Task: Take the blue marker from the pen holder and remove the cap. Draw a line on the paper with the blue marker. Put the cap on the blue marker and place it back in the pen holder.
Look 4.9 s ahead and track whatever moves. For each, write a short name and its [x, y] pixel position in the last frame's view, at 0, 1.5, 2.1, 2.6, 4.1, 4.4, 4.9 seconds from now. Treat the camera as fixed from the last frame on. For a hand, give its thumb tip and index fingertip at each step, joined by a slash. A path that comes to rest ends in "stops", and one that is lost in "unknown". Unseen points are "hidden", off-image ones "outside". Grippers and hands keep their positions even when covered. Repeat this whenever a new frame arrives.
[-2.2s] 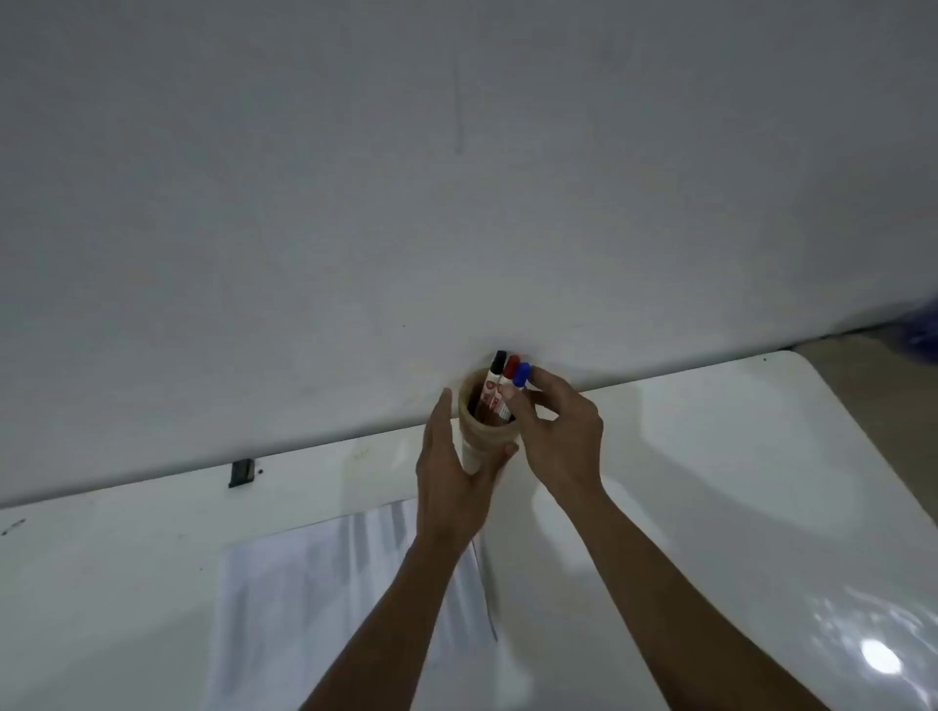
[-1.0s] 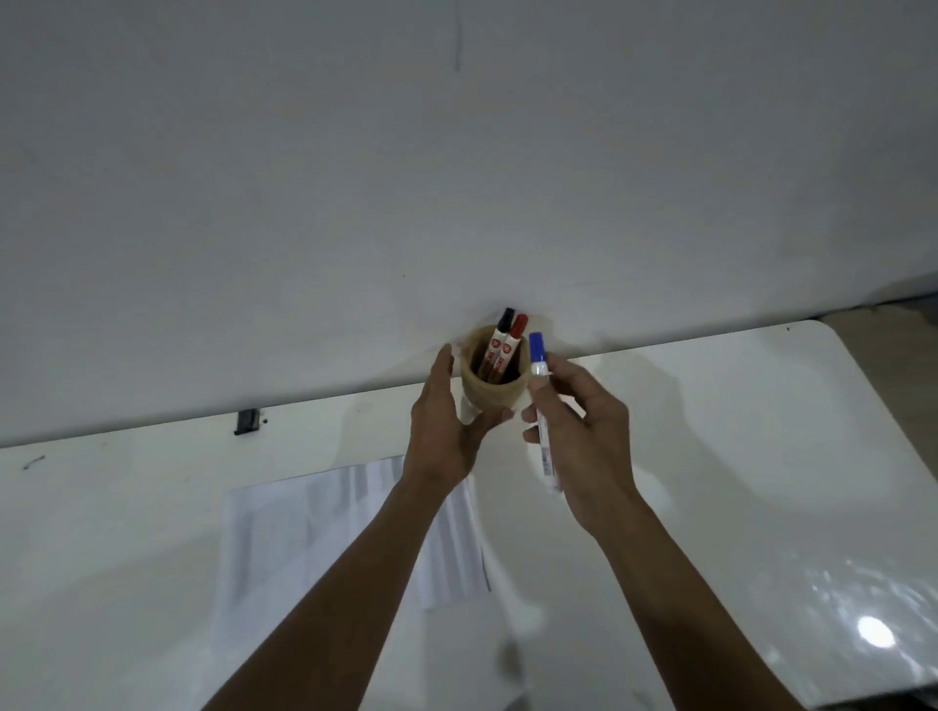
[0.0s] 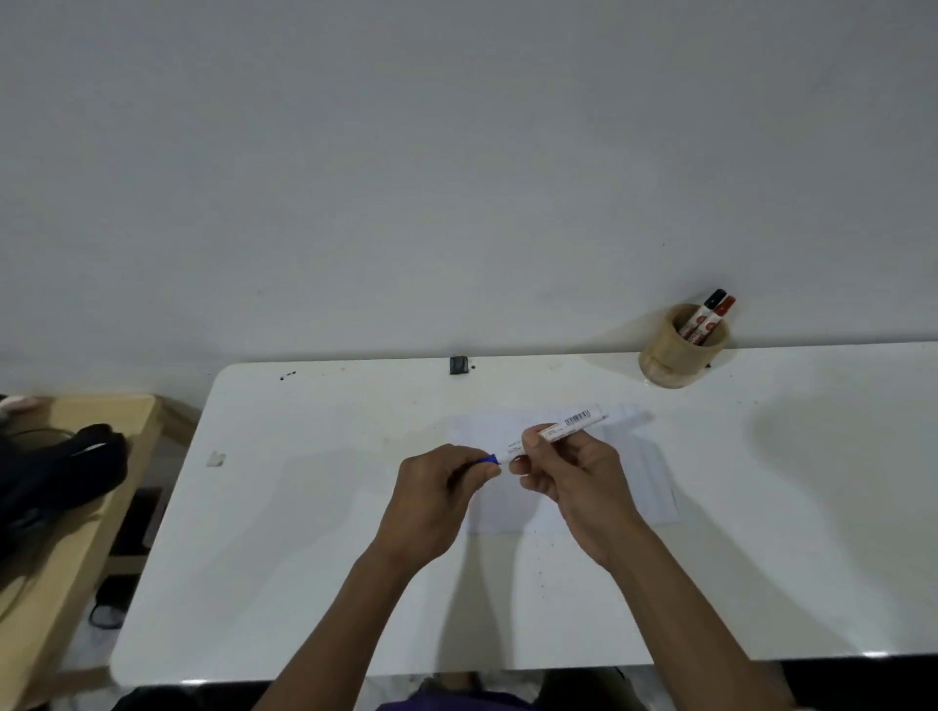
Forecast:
blue marker: [545, 435] [505, 406] [500, 412] [497, 412] [542, 421] [519, 392] [525, 394]
blue marker cap: [488, 460] [401, 417] [401, 417] [401, 417] [398, 415] [422, 386] [452, 380]
left hand: [491, 466]/[490, 472] [456, 485]/[449, 445] [456, 487]/[443, 447] [455, 487]/[443, 447] [402, 412]/[401, 409] [415, 375]/[431, 385] [443, 371]/[466, 383]
right hand: [529, 436]/[524, 438] [469, 413]/[478, 408] [465, 413]/[478, 417] [462, 414]/[477, 418] [499, 419]/[509, 411] [474, 387]/[484, 384] [478, 383]/[489, 385]

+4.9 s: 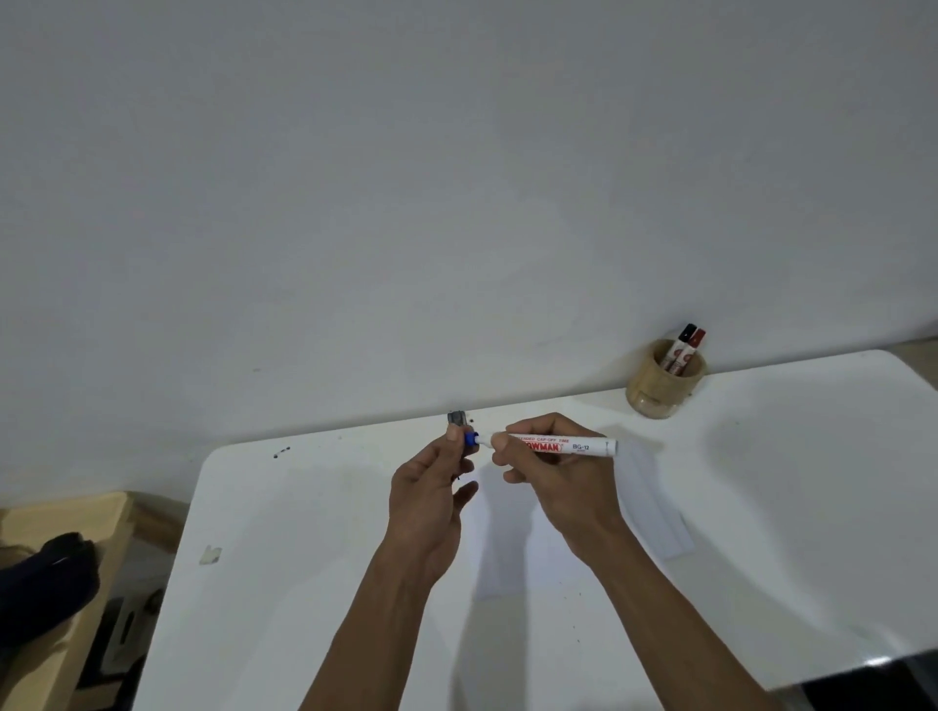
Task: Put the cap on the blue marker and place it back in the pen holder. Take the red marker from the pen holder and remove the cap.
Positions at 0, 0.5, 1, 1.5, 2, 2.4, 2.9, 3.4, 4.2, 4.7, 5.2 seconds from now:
blue marker: [548, 444] [613, 459] [680, 393] [737, 329] [686, 362] stops
red marker: [686, 353] [686, 353] [686, 353] [686, 353] [686, 353] [686, 353] [694, 348] [806, 319] [615, 434] [559, 460] [548, 487]
blue marker cap: [471, 438] [544, 454] [660, 363] [769, 300] [700, 346] stops
red marker cap: [696, 337] [696, 337] [696, 337] [696, 337] [696, 337] [696, 337] hidden hidden hidden hidden [493, 514]
left hand: [461, 430]/[483, 440] [539, 438]/[551, 449] [686, 360]/[690, 371] [702, 389]/[640, 351] [705, 386]/[666, 351] [700, 390]/[661, 353] [696, 392]/[659, 355] [694, 393]/[657, 358] [614, 418]/[617, 418] [503, 488]/[504, 482] [489, 515]/[498, 521]
right hand: [499, 439]/[510, 439] [564, 447]/[570, 443] [686, 410]/[692, 398] [744, 319]/[779, 283] [692, 354]/[702, 336] [690, 331]/[697, 331] [704, 317]/[709, 321] [848, 264]/[851, 273] [621, 437]/[633, 418] [568, 459]/[570, 448] [530, 482]/[518, 498]

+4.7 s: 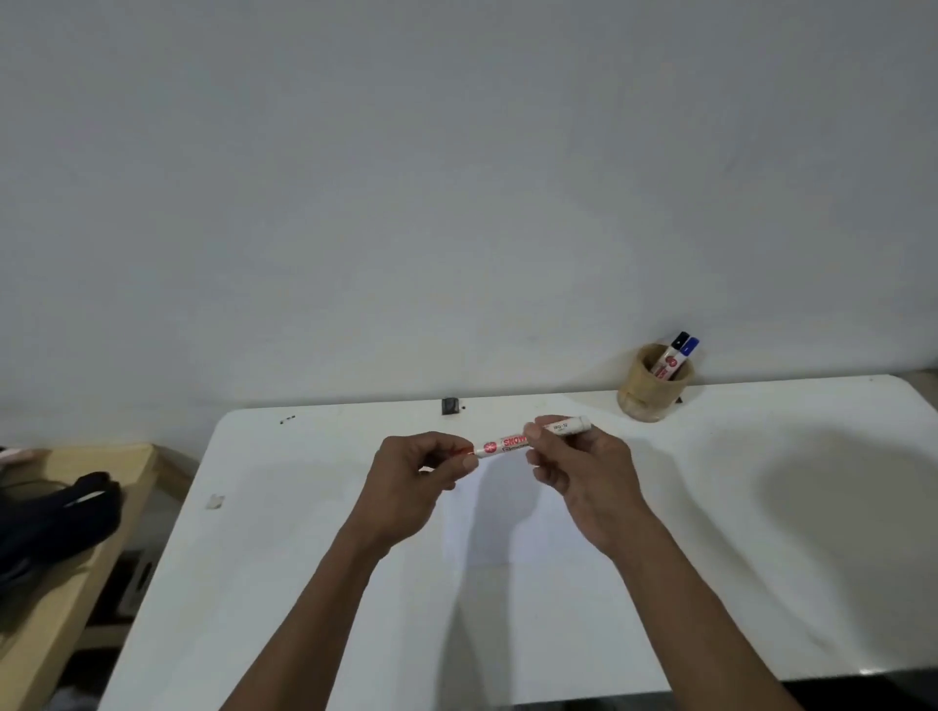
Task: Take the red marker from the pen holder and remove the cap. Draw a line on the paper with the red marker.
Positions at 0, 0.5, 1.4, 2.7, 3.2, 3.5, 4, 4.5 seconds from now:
red marker: [525, 438] [515, 464] [540, 455] [493, 445] [491, 446] [491, 447] [491, 446] [538, 438]
red marker cap: hidden [460, 483] [402, 450] stops
left hand: [469, 457]/[472, 453] [456, 483]/[464, 489] [414, 456]/[401, 447] [447, 509]/[435, 483] stops
right hand: [527, 434]/[534, 427] [496, 456]/[484, 470] [518, 450]/[517, 454] [460, 449]/[472, 453] [457, 450]/[469, 454] [458, 454]/[472, 457] [456, 453]/[469, 455] [496, 443]/[504, 433]

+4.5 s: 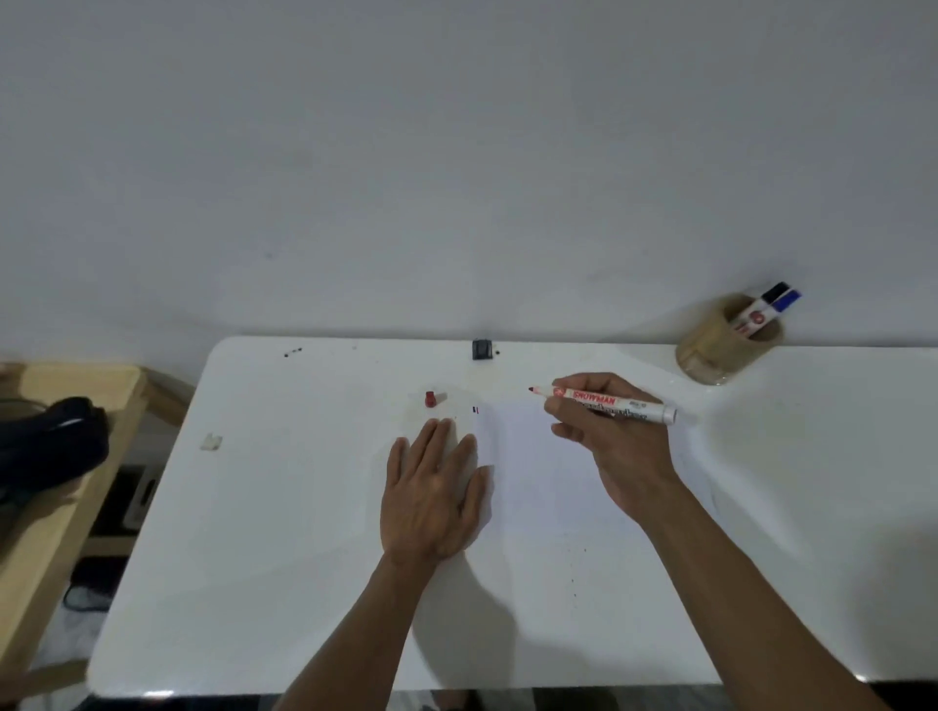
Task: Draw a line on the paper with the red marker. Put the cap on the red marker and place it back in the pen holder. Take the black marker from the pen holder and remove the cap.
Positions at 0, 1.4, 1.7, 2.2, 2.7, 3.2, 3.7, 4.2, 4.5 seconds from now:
red marker: [607, 405] [599, 427] [646, 441] [705, 391] [884, 296] [797, 308] [767, 318] stops
red marker cap: [431, 399] [500, 410] [557, 422] [694, 376] [931, 267] [830, 285] [785, 304] stops
left hand: [477, 469]/[468, 445] [490, 398]/[520, 414] [551, 415]/[573, 430] [692, 359]/[710, 369] [788, 328]/[746, 297] [781, 355]/[743, 309] [771, 351]/[733, 309] [757, 360]/[721, 316] [739, 364]/[724, 322]
right hand: [551, 406]/[565, 396] [551, 414]/[564, 421] [609, 426]/[611, 430] [718, 410]/[727, 393] [885, 299]/outside [797, 308]/[836, 274] [773, 307]/[808, 287] [756, 295]/[775, 293] [753, 299]/[765, 305]

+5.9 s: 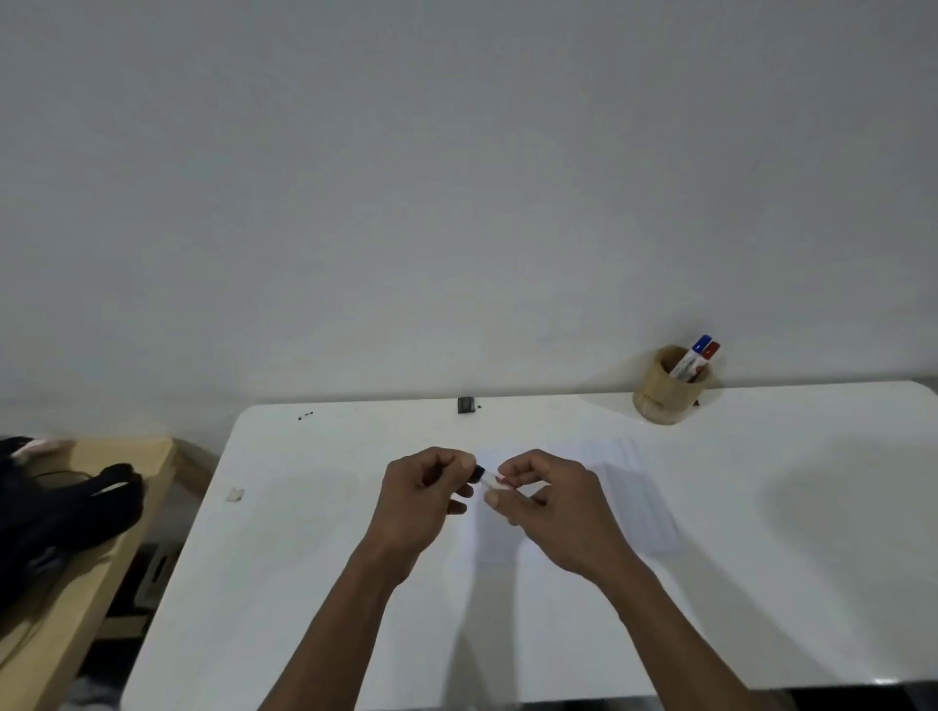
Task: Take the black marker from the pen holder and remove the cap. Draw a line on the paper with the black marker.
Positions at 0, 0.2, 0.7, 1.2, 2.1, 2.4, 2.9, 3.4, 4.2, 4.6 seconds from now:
black marker: [492, 484] [480, 502] [506, 485] [571, 435] [533, 442] [513, 443] [511, 445] [510, 445] [518, 426] [552, 432]
black marker cap: [476, 474] [450, 494] [447, 506] [426, 452] [432, 443] stops
left hand: [467, 460]/[478, 471] [445, 485]/[454, 480] [441, 489]/[452, 518] [426, 453]/[423, 455] [470, 503]/[459, 478] [471, 501]/[458, 477] [470, 502]/[456, 475] [470, 501]/[456, 475] [471, 500]/[458, 475] [439, 470]/[429, 458]
right hand: [489, 493]/[500, 479] [494, 513]/[506, 504] [472, 483]/[467, 489] [544, 434]/[540, 433] [494, 443]/[501, 436] [478, 448]/[490, 448] [476, 445]/[492, 451] [476, 450]/[493, 455] [480, 433]/[493, 428] [514, 434]/[523, 426]

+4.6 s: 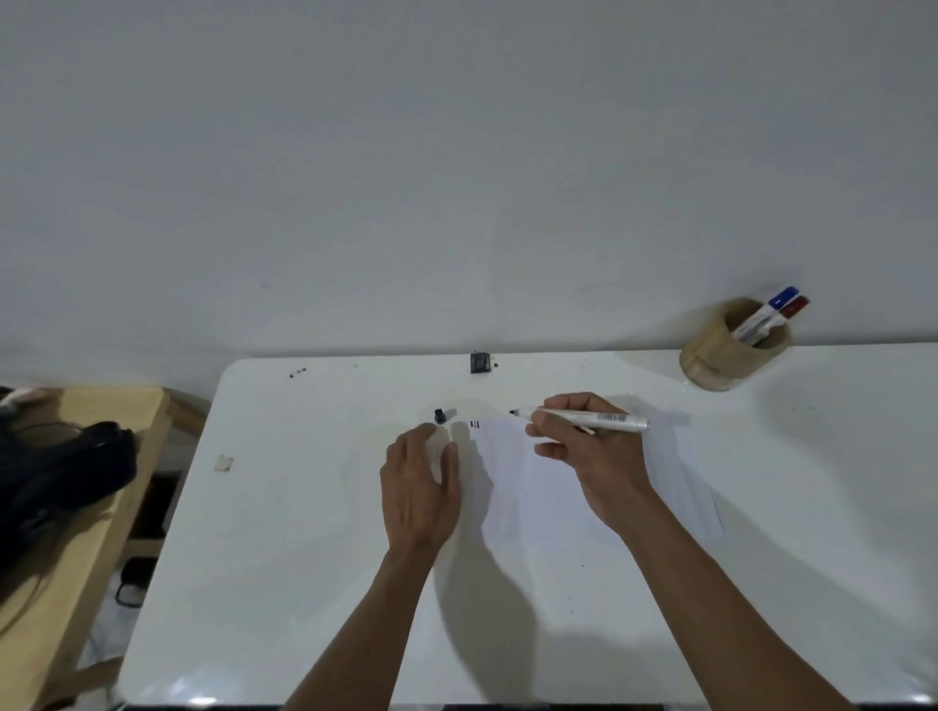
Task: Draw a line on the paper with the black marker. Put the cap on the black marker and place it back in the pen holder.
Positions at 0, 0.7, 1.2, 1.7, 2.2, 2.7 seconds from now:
black marker: [583, 419] [591, 437] [555, 509] [626, 529] [730, 420] [867, 294]
black marker cap: [440, 415] [470, 416] [459, 479] [528, 485] [711, 391] [915, 264]
left hand: [447, 449]/[435, 433] [464, 414]/[478, 422] [455, 477]/[476, 483] [527, 487]/[551, 498] [726, 405]/[739, 415] [778, 361]/[721, 301]
right hand: [536, 419]/[548, 411] [540, 426]/[552, 424] [489, 489]/[505, 491] [577, 514]/[591, 486] [716, 436]/[732, 405] [870, 290]/[935, 249]

